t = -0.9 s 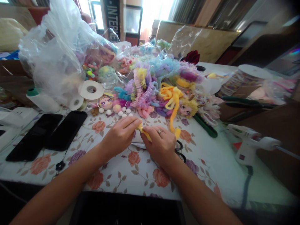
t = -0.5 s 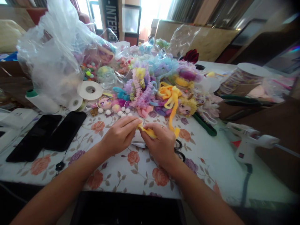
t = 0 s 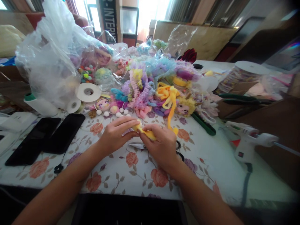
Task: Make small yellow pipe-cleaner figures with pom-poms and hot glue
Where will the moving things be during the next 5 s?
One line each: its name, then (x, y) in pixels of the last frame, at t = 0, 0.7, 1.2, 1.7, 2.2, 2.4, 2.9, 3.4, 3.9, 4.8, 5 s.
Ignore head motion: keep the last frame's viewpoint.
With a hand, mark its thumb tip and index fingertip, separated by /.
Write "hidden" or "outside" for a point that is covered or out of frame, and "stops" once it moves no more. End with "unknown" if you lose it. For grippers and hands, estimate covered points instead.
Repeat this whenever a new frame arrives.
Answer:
left hand: (138, 131)/(141, 123) (133, 126)/(140, 123) (132, 125)/(140, 123) (133, 125)/(139, 123) (133, 126)/(141, 124) (134, 126)/(141, 125) (136, 129)/(142, 124) (134, 127)/(141, 124) (134, 128)/(141, 125) (136, 131)/(140, 129) (137, 132)/(140, 129)

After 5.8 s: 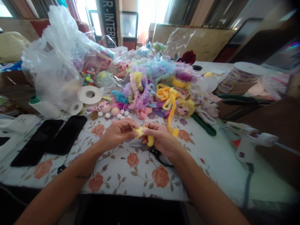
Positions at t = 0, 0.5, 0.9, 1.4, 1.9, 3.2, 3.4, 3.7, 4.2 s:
left hand: (140, 134)/(140, 130) (138, 134)/(141, 129) (138, 136)/(140, 133) (140, 131)/(140, 125) (139, 134)/(138, 130) (137, 127)/(140, 118) (140, 136)/(144, 126) (138, 130)/(140, 123) (136, 126)/(137, 122)
right hand: (140, 131)/(143, 131) (141, 132)/(143, 128) (141, 135)/(141, 129) (140, 130)/(142, 124) (139, 134)/(140, 125) (144, 128)/(143, 125) (144, 129)/(142, 127) (144, 121)/(141, 126) (138, 128)/(139, 126)

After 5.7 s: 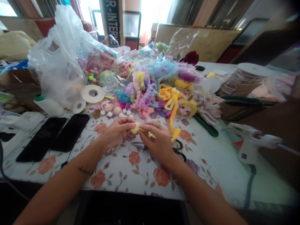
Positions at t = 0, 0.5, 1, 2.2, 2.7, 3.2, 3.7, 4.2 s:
yellow pipe cleaner with white pom-pom: (138, 129) (139, 127) (139, 128) (140, 128) (140, 128) (141, 130) (140, 133) (140, 136)
left hand: (137, 124)/(136, 123) (135, 120)/(137, 122) (136, 124)/(138, 122) (139, 127)/(141, 123) (136, 122)/(137, 122) (138, 127)/(140, 124) (138, 128)/(139, 127) (139, 131)/(139, 130)

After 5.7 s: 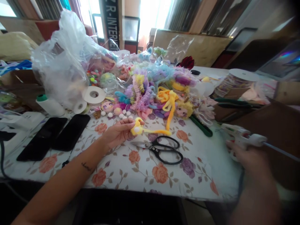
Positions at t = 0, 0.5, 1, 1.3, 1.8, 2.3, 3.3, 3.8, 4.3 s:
yellow pipe cleaner with white pom-pom: (139, 128) (137, 124) (136, 122) stops
white hot glue gun: (243, 137) (174, 142) (166, 147) (160, 147) stops
right hand: (226, 144)/(242, 151) (162, 150)/(157, 144) (152, 153)/(148, 150) (149, 152)/(148, 155) (148, 152)/(148, 157) stops

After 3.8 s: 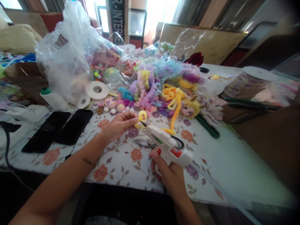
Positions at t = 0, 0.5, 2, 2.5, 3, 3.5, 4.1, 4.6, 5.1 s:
yellow pipe cleaner with white pom-pom: (141, 119) (141, 119) (142, 125) (142, 123) (141, 123) (145, 128) (146, 132) (143, 134) (146, 131)
white hot glue gun: (167, 146) (166, 147) (261, 142) (255, 140) stops
left hand: (139, 119)/(137, 119) (139, 118)/(137, 118) (139, 117)/(136, 116) (137, 116)/(136, 115) (138, 117)/(137, 118) (142, 124)/(140, 124) (142, 128)/(141, 127) (142, 134)/(144, 125) (142, 132)/(147, 117)
right hand: (153, 149)/(152, 157) (152, 150)/(151, 158) (240, 143)/(246, 150) (203, 138)/(202, 140) (144, 124)/(143, 116) (151, 123)/(150, 123) (151, 126)/(150, 126) (144, 129)/(145, 130) (141, 138)/(142, 132)

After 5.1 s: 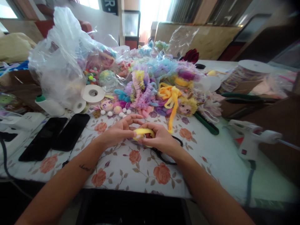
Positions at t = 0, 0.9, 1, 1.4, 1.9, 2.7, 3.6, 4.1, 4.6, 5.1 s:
yellow pipe cleaner with white pom-pom: (142, 133) (145, 129) (145, 129) (144, 130) (144, 131) (144, 131) (143, 129) (143, 129) (140, 126) (139, 127)
left hand: (138, 134)/(143, 117) (139, 127)/(139, 125) (140, 128)/(139, 126) (141, 127)/(139, 127) (140, 130)/(139, 128) (140, 130)/(139, 126) (138, 126)/(139, 124) (140, 127)/(143, 123) (138, 122)/(140, 120) (139, 125)/(139, 121)
right hand: (137, 140)/(138, 133) (140, 132)/(144, 129) (139, 133)/(145, 130) (139, 133)/(145, 132) (142, 137)/(143, 133) (142, 136)/(142, 131) (145, 135)/(140, 126) (143, 132)/(141, 125) (144, 129)/(141, 130) (146, 130)/(140, 126)

